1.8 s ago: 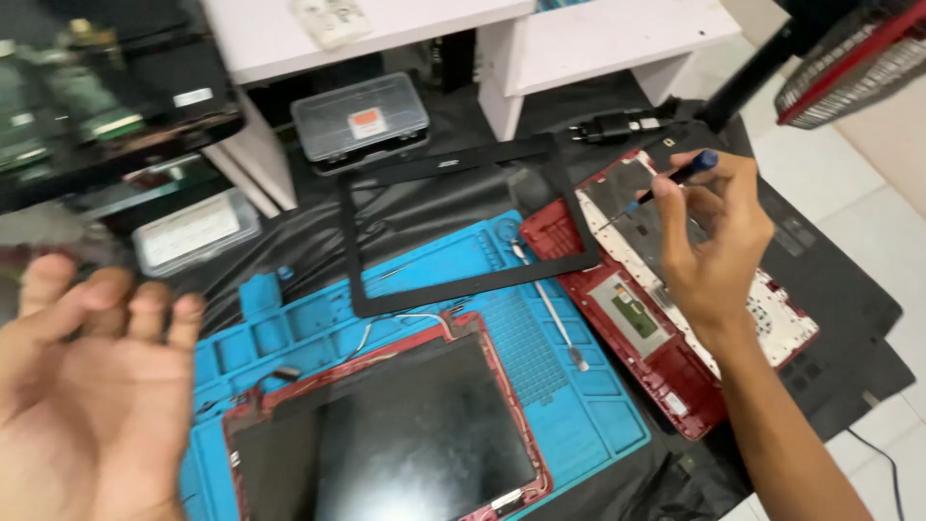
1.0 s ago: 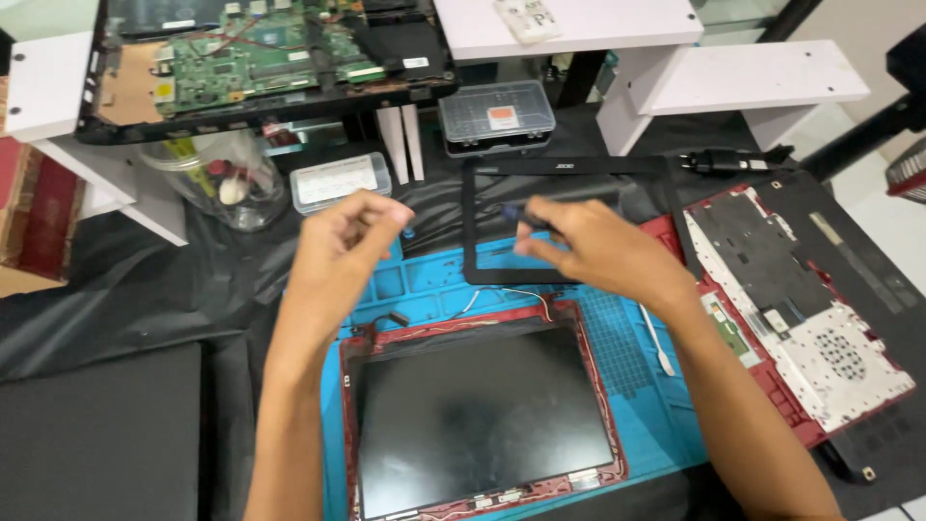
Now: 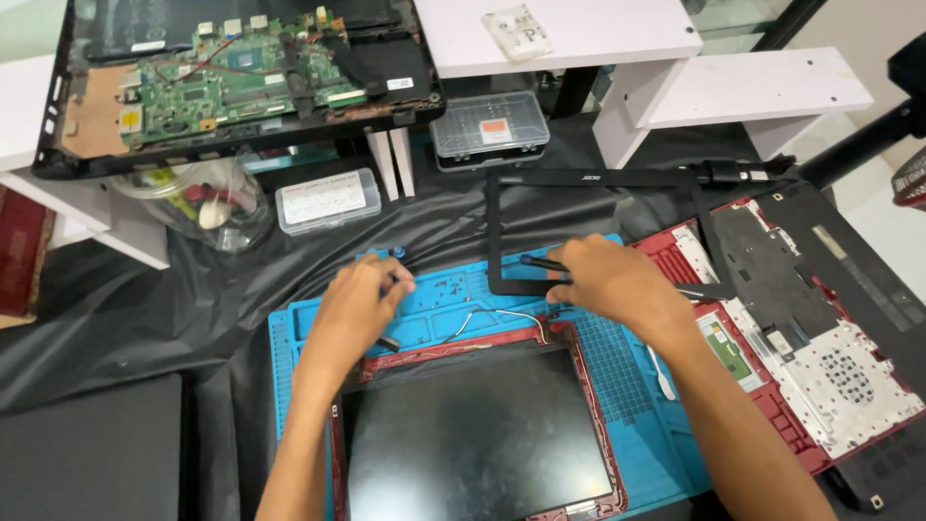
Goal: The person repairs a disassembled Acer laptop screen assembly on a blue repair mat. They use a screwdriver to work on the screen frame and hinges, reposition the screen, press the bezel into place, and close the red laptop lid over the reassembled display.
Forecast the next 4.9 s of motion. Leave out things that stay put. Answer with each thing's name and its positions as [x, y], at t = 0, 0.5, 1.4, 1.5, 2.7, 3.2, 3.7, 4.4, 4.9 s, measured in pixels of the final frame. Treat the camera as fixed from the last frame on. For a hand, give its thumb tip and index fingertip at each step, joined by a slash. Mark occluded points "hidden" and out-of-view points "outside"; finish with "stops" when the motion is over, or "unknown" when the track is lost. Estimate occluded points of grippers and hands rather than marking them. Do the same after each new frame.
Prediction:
black and blue screwdriver: [561, 268] [608, 242] [593, 258] [587, 249] [525, 241] [522, 245] [442, 328] [292, 357] [284, 358]
black Acer screen bezel: [600, 234] [633, 223] [676, 284] [669, 280] [650, 275] stops
left hand: [407, 287]/[404, 279] [383, 277]/[381, 268] [346, 289]/[342, 284] [347, 295]/[343, 292] [369, 283]/[374, 268] [335, 278]/[333, 257] [330, 286]/[328, 264] [308, 386]/[311, 358] [309, 385]/[312, 367]
right hand: [551, 301]/[552, 260] [565, 253]/[573, 218] [570, 291]/[576, 252] [557, 263]/[583, 243] [530, 243]/[530, 222] [527, 248]/[564, 170] [447, 323]/[476, 258] [307, 362]/[297, 305] [300, 365]/[283, 312]

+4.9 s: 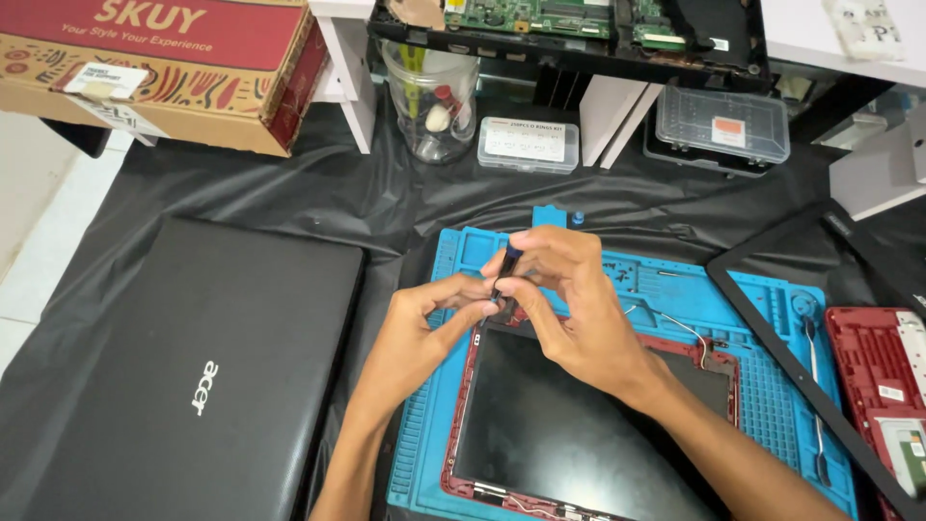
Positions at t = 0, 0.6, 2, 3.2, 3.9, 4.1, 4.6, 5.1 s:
black and blue screwdriver: [502, 276] [496, 299] [507, 311] [492, 308] [498, 274] [507, 274] [650, 321] outside
left hand: [492, 310]/[495, 296] [486, 317]/[504, 309] [501, 325]/[500, 306] [496, 328]/[469, 316] [470, 346]/[466, 318] [480, 338]/[470, 326] [552, 340]/[544, 327] [776, 450]/[790, 388]
right hand: [505, 289]/[527, 235] [493, 309]/[517, 285] [496, 337]/[510, 299] [486, 334]/[503, 293] [509, 281]/[525, 236] [515, 282]/[535, 235] [657, 343]/[735, 302] outside

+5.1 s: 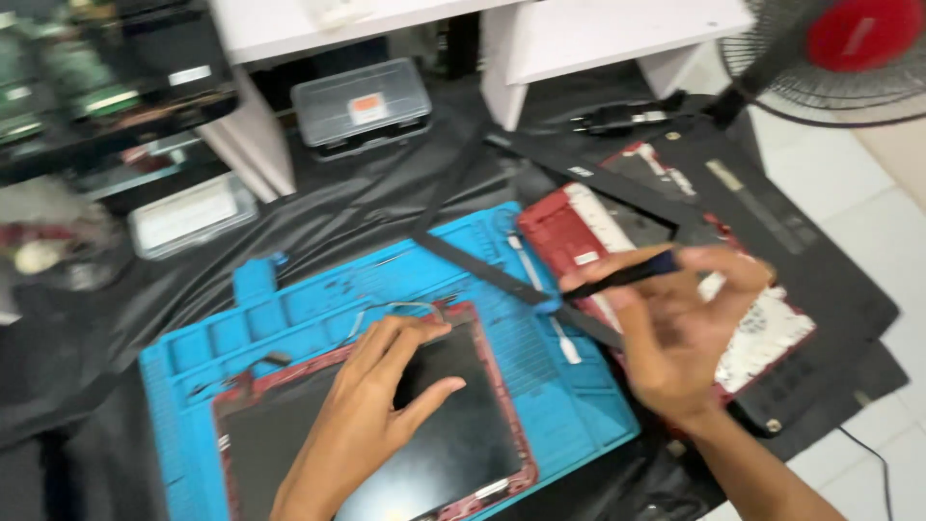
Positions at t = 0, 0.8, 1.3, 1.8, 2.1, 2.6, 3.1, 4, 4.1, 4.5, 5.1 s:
black and blue screwdriver: [586, 289] [764, 278] [752, 289] [760, 297] [758, 291] [747, 304] [744, 304] [761, 269] [787, 269] [699, 217] [738, 193]
black Acer screen bezel: [561, 243] [555, 229] [554, 228] [556, 233] [557, 233] [552, 234] [554, 234] [548, 228] [552, 230] [557, 224] [568, 218]
left hand: [458, 387]/[442, 329] [585, 357]/[640, 315] [615, 356]/[643, 322] [615, 359]/[644, 328] [617, 357]/[647, 329] [610, 361]/[643, 343] [613, 358]/[645, 340] [598, 358]/[640, 332] [597, 354]/[644, 323] [585, 321]/[589, 278] [569, 250]/[513, 221]
right hand: [613, 290]/[680, 257] [786, 279]/[856, 242] [739, 314]/[844, 264] [768, 304]/[870, 271] [801, 287]/[863, 264] [796, 304]/[830, 274] [784, 322]/[831, 278] [789, 260]/[847, 228] [803, 249]/[829, 211] [664, 236]/[674, 200] [737, 198]/[834, 138]

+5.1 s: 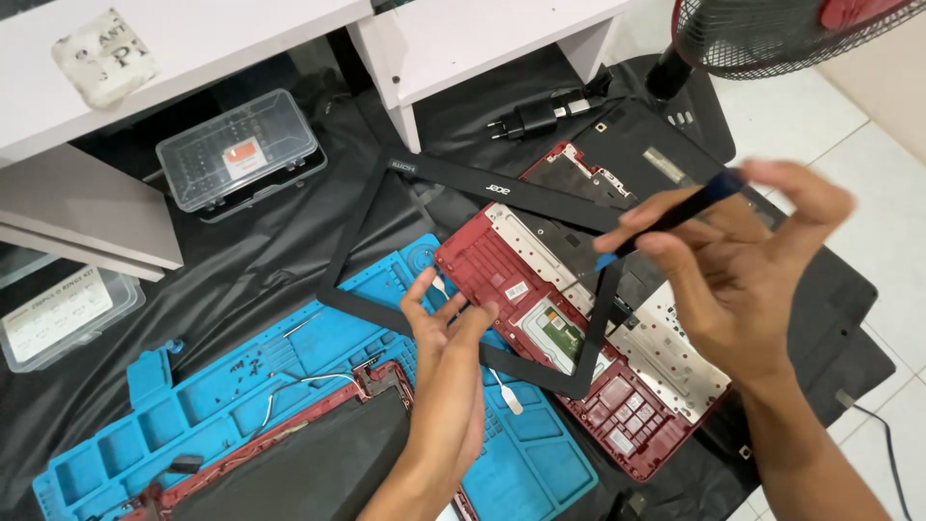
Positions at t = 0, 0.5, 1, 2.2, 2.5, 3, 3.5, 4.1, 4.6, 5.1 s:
black and blue screwdriver: [648, 233] [615, 246] [584, 239] [589, 271] [600, 265] [588, 264] [590, 263] [596, 260] [632, 206] [656, 191]
left hand: [485, 303]/[429, 269] [489, 302]/[439, 260] [473, 299]/[440, 257] [471, 300]/[452, 262] [471, 299]/[456, 263] [467, 295]/[458, 257] [470, 297]/[468, 261] [477, 299]/[476, 263] [474, 301]/[478, 269] [486, 292]/[508, 268]
right hand: [652, 234]/[742, 167] [618, 253]/[678, 194] [587, 250]/[620, 182] [618, 261]/[650, 226] [613, 281]/[661, 228] [617, 262]/[656, 220] [629, 259]/[654, 219] [600, 279]/[653, 215] [673, 181]/[730, 124] [722, 140]/[749, 100]

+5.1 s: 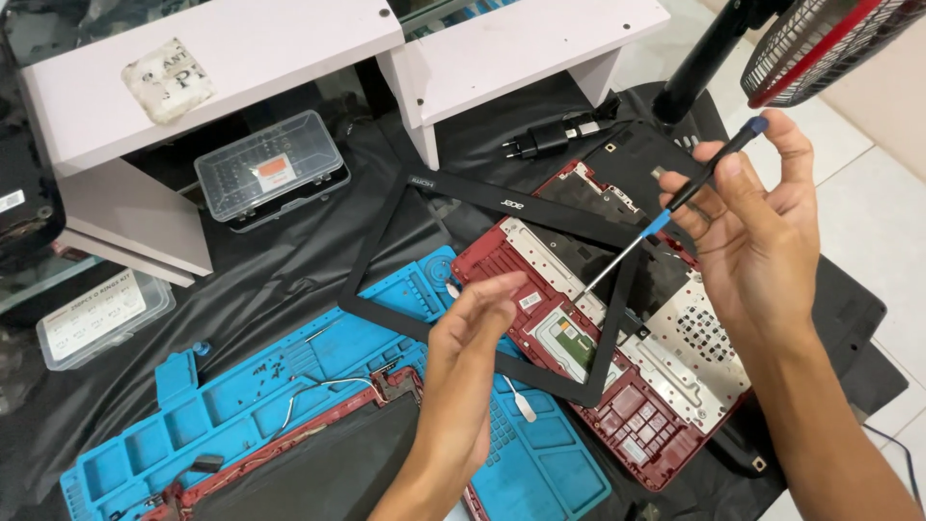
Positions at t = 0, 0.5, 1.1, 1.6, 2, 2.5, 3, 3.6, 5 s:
black and blue screwdriver: [671, 208] [672, 208] [699, 222] [613, 265] [615, 283] [615, 288] [621, 287] [615, 272] [600, 278]
left hand: [507, 301]/[528, 279] [554, 309]/[576, 316] [563, 328]/[550, 307] [490, 286]/[479, 265] [487, 287]/[478, 267] [491, 299]/[462, 266] [492, 301]/[462, 266] [492, 302]/[474, 270] [489, 303]/[494, 279]
right hand: [735, 161]/[761, 123] [736, 164]/[777, 129] [732, 198]/[818, 143] [643, 253]/[675, 213] [616, 303]/[681, 240] [616, 306]/[665, 256] [631, 293]/[690, 246] [658, 261]/[689, 231] [599, 287]/[642, 211]

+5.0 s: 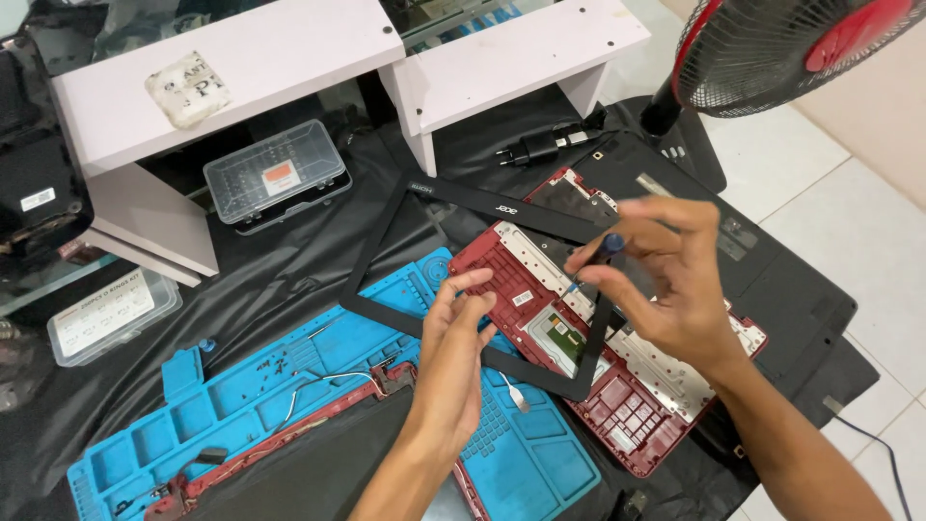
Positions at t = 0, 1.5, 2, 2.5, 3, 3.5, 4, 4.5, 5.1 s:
black and blue screwdriver: [590, 268] [591, 397] [657, 364] [686, 274] [692, 192] [662, 192] [615, 278] [654, 291] [665, 292]
left hand: [488, 295]/[492, 274] [313, 395]/[309, 347] [350, 395]/[346, 352] [335, 390]/[335, 346] [318, 384]/[319, 344] [308, 383]/[313, 344] [307, 384]/[312, 342] [409, 389]/[408, 362] [513, 380]/[507, 349]
right hand: [590, 277]/[628, 205] [561, 380]/[564, 371] [641, 353]/[646, 350] [687, 329]/[683, 259] [714, 229]/[685, 199] [686, 219]/[646, 213] [615, 244]/[612, 293] [680, 262]/[649, 304] [692, 263]/[659, 306]

